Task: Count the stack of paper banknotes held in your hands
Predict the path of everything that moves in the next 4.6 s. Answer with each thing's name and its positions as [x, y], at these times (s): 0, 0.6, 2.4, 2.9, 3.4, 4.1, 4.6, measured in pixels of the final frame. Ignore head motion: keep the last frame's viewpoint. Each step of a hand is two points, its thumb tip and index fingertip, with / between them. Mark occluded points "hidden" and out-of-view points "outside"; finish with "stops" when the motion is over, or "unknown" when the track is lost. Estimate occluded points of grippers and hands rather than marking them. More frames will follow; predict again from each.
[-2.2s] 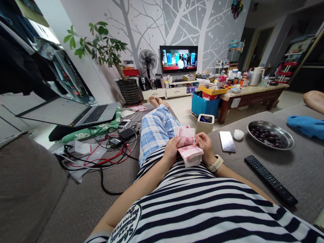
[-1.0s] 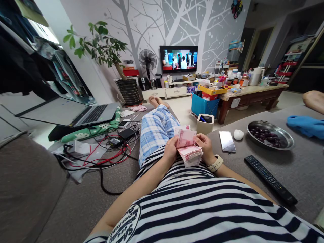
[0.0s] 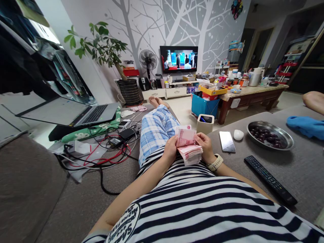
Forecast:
stack of paper banknotes: [188, 145] [188, 145] [190, 151] [187, 150] [187, 148] [190, 133] [190, 132]
left hand: [180, 135]/[183, 136] [180, 134]/[181, 136] [176, 132]/[184, 138] [171, 131]/[179, 137] [177, 135]/[184, 139] [188, 137]/[190, 134] [189, 135]/[191, 133]
right hand: [194, 135]/[195, 141] [194, 135]/[195, 142] [194, 136]/[193, 140] [192, 139]/[189, 137] [184, 145]/[181, 138] [192, 135]/[189, 129] [188, 135]/[190, 127]

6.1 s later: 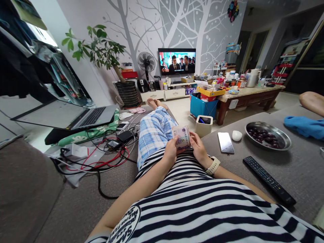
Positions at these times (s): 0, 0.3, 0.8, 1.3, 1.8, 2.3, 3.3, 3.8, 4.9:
stack of paper banknotes: [181, 138] [181, 138] [187, 138] [188, 139] [185, 139] stops
left hand: [177, 136]/[181, 137] [178, 137]/[181, 137] [187, 139]/[188, 140] [184, 135]/[188, 137] [181, 137]/[183, 138] [180, 138]/[182, 137] [181, 137]/[183, 138] [179, 138]/[182, 138] [177, 138]/[182, 137]
right hand: [190, 138]/[186, 133] [189, 139]/[188, 136] [192, 134]/[192, 139] [194, 134]/[193, 137] [190, 135]/[188, 133] [188, 138]/[192, 144] [189, 137]/[192, 143] stops

